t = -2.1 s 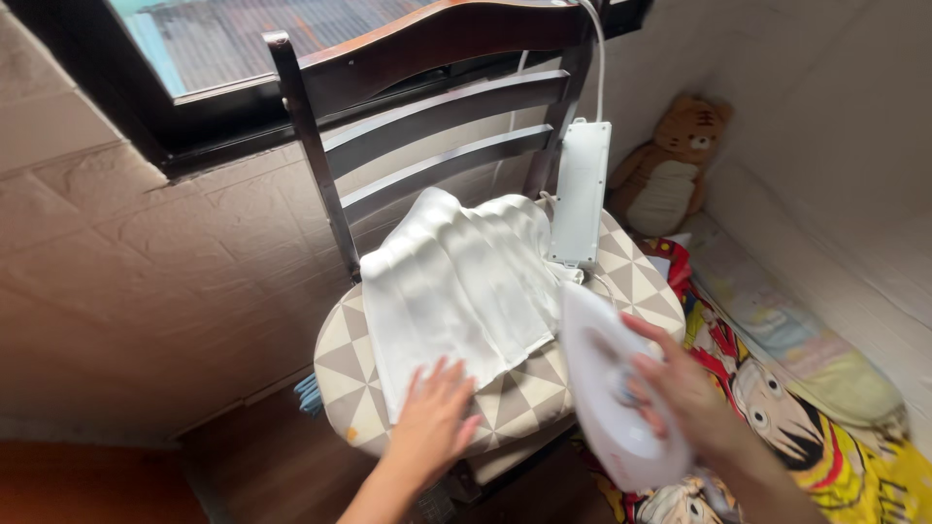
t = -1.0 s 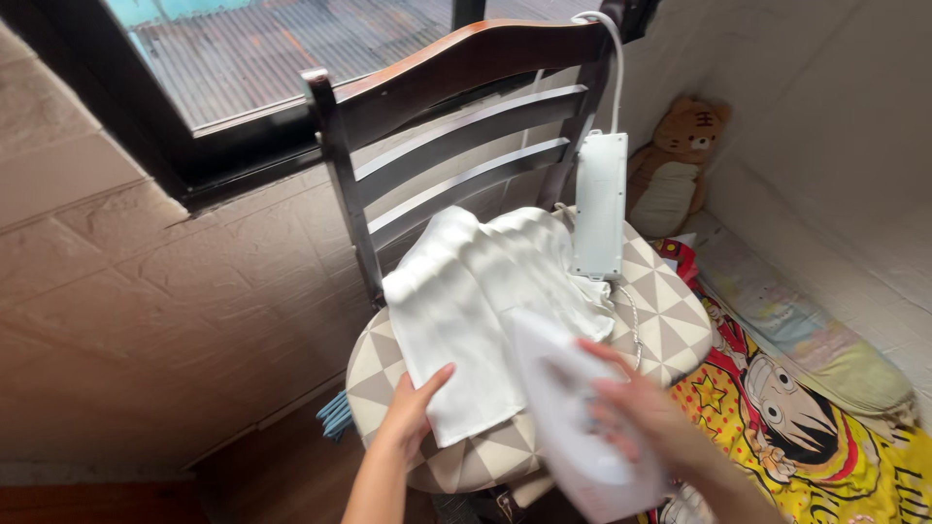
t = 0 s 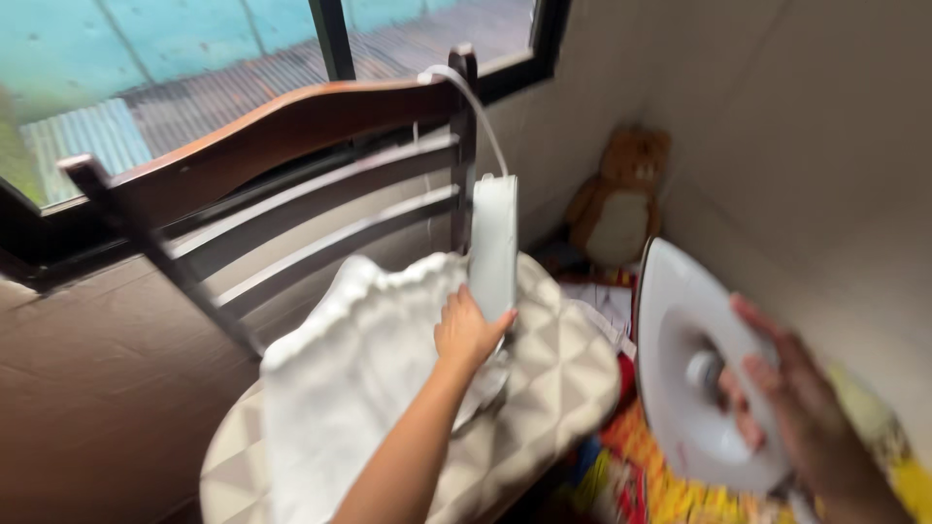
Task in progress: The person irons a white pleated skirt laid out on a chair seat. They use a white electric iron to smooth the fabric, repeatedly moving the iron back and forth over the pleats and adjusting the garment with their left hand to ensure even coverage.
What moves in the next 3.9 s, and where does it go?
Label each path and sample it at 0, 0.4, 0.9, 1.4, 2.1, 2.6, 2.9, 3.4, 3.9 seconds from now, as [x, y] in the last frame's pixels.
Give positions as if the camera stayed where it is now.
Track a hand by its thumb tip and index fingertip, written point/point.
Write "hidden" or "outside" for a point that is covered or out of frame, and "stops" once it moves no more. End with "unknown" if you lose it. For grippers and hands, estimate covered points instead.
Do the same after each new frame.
white electric iron: [705, 371] [721, 337] [643, 351] [626, 362] [388, 462] [564, 380] [637, 362] [641, 364] [693, 347]
white pleated skirt: [371, 371] [371, 371] [371, 371] [371, 371] [371, 371] [387, 371] [401, 358] [403, 363] [371, 393]
white power strip: [494, 247] [518, 240] [517, 254] stops
left hand: [515, 320]/[465, 291] [566, 293]/[495, 271] [427, 477]/[399, 410] [401, 440]/[366, 402] outside/[305, 501] [340, 419]/[330, 436] [385, 422]/[359, 426] [346, 449]/[325, 437] [510, 349]/[507, 300]
right hand: [751, 367]/[736, 315] [760, 335]/[735, 295] [662, 328]/[631, 304] [647, 339]/[616, 312] [355, 429]/[343, 401] [591, 363]/[566, 323] [676, 351]/[657, 305] [675, 351]/[657, 311] [737, 347]/[724, 303]

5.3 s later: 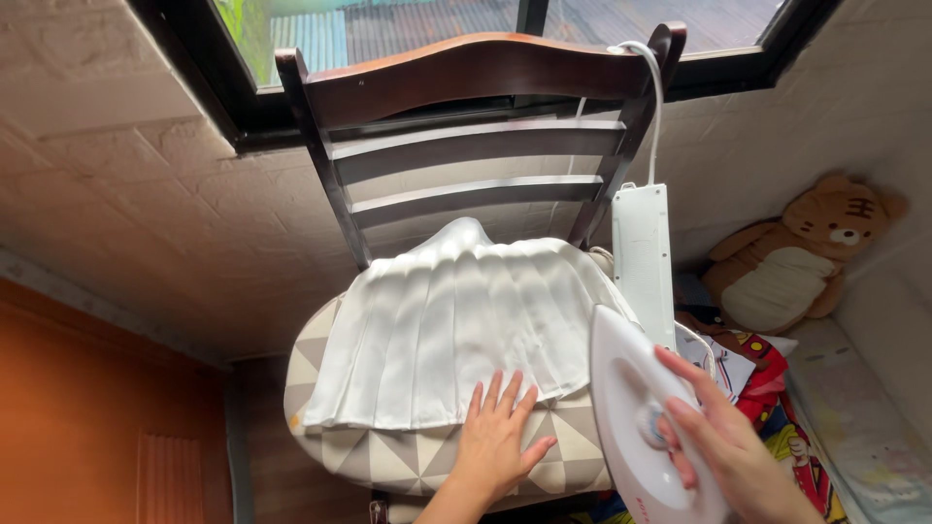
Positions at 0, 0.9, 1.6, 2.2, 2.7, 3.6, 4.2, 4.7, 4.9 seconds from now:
white electric iron: [652, 419] [557, 369] [547, 365] [569, 445] [618, 466] [553, 373] [491, 366] [490, 393] [525, 460]
left hand: [546, 439]/[524, 379] [507, 441]/[500, 395] [497, 442]/[497, 400] [486, 442]/[493, 396] [482, 452]/[486, 402] [500, 455]/[496, 406] [443, 454]/[438, 405] [436, 456]/[447, 402] [437, 449]/[454, 405]
right hand: [668, 397]/[653, 351] [549, 329]/[538, 303] [546, 333]/[535, 311] [568, 409]/[554, 377] [618, 422]/[605, 382] [539, 330]/[529, 306] [483, 319]/[482, 294] [484, 353]/[483, 324] [515, 417]/[525, 372]

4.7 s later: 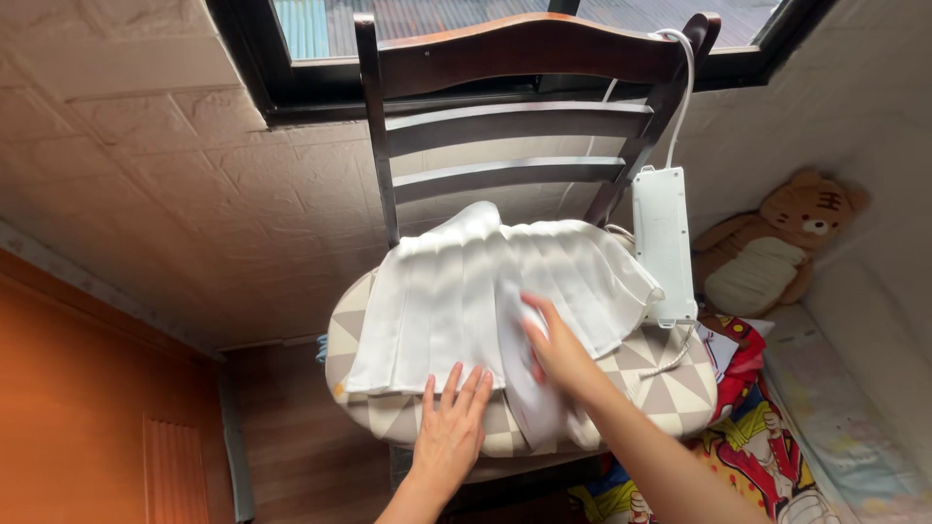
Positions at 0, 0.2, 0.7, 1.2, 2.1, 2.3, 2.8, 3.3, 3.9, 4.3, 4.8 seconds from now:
white electric iron: [530, 364] [568, 423] [492, 339] [502, 373] [521, 406] [526, 431] [500, 370] [505, 410] [498, 368] [473, 370] [477, 352]
left hand: [474, 427]/[485, 375] [475, 421]/[491, 379] [416, 409]/[424, 376] [428, 413]/[442, 380] [429, 420]/[442, 384] [426, 420]/[443, 378] [435, 414]/[446, 382] [438, 411]/[449, 379] [377, 414]/[378, 363] [392, 429]/[398, 375] [393, 430]/[399, 378]
right hand: [525, 326]/[520, 301] [559, 383]/[562, 344] [496, 294]/[490, 271] [499, 332]/[490, 308] [519, 363]/[509, 337] [520, 387]/[509, 357] [493, 323]/[485, 297] [502, 369]/[489, 341] [501, 327]/[486, 302] [470, 327]/[460, 304] [479, 315]/[474, 292]

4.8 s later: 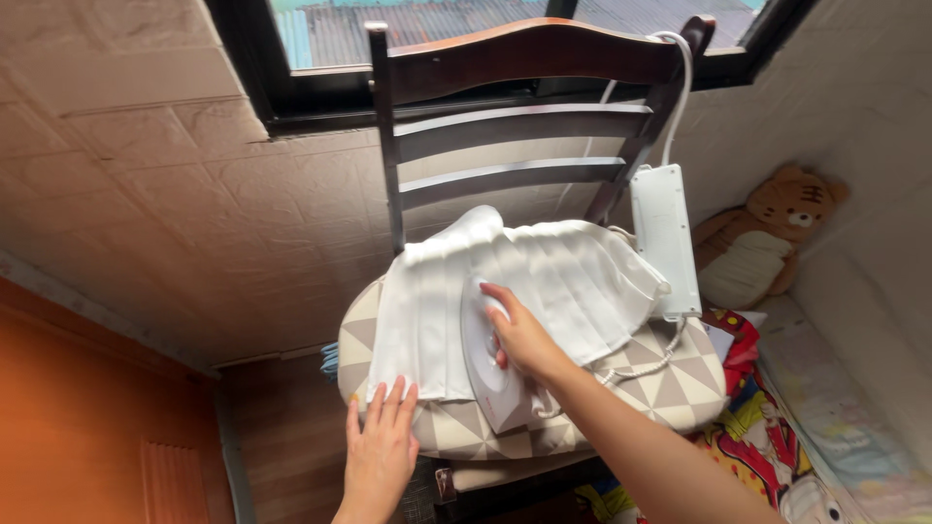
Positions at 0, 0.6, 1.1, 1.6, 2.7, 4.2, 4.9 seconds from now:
white electric iron: [492, 352] [538, 319] [486, 320] [479, 342] [609, 322] [570, 361] [604, 341]
left hand: [411, 436]/[413, 384] [406, 427]/[404, 366] [404, 423]/[417, 375] [398, 406]/[416, 382] [447, 391]/[437, 353] [498, 385]/[494, 368] [542, 389]/[543, 381]
right hand: [492, 315]/[484, 292] [519, 312]/[548, 308] [477, 350]/[499, 309] [484, 388]/[498, 342] [606, 303]/[611, 312] [553, 317]/[541, 297] [596, 303]/[579, 284]

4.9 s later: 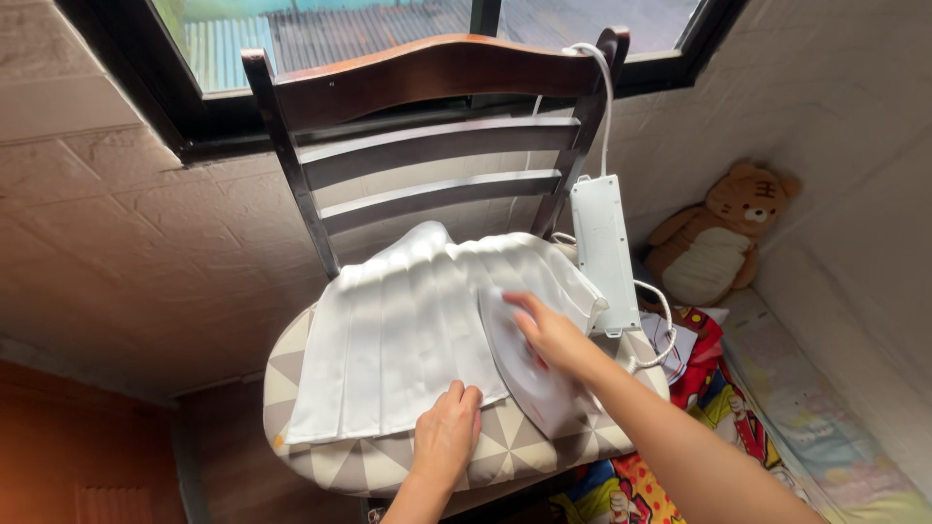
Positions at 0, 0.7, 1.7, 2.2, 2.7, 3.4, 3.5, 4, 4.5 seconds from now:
white electric iron: [529, 361] [524, 366] [555, 394] [569, 430] [552, 400] [549, 400] [565, 431] [550, 445] [542, 422]
left hand: [473, 412]/[473, 404] [469, 413]/[471, 407] [469, 428]/[468, 408] [465, 425]/[464, 402] [467, 423]/[463, 404] [469, 427]/[465, 404] [466, 429]/[464, 402] [459, 440]/[457, 403] [461, 439]/[460, 410]
right hand: [519, 322]/[504, 303] [512, 323]/[498, 305] [543, 351]/[530, 331] [552, 382]/[534, 358] [544, 362]/[528, 339] [544, 362]/[528, 340] [549, 386]/[533, 361] [527, 394]/[510, 368] [526, 384]/[511, 361]

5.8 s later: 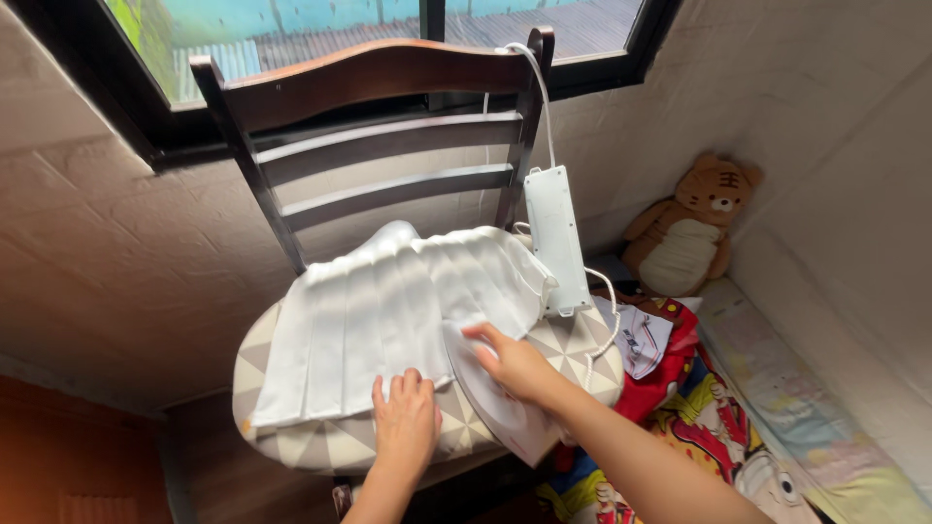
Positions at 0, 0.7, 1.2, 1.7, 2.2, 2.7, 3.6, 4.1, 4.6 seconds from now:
white electric iron: [498, 390] [454, 362] [451, 376] [572, 397] [603, 355] [469, 292] [498, 347] [552, 326] [545, 365]
left hand: [434, 410]/[429, 393] [388, 429]/[382, 398] [376, 441]/[370, 406] [437, 398]/[444, 350] [513, 381]/[505, 339] [421, 399]/[421, 374] [342, 416]/[320, 387] [394, 384]/[389, 348] [406, 404]/[404, 375]
right hand: [485, 359]/[472, 339] [447, 323]/[434, 300] [436, 336]/[427, 315] [570, 372]/[560, 340] [595, 323]/[586, 295] [452, 254]/[444, 244] [480, 312]/[468, 297] [513, 316]/[546, 317] [507, 354]/[542, 357]

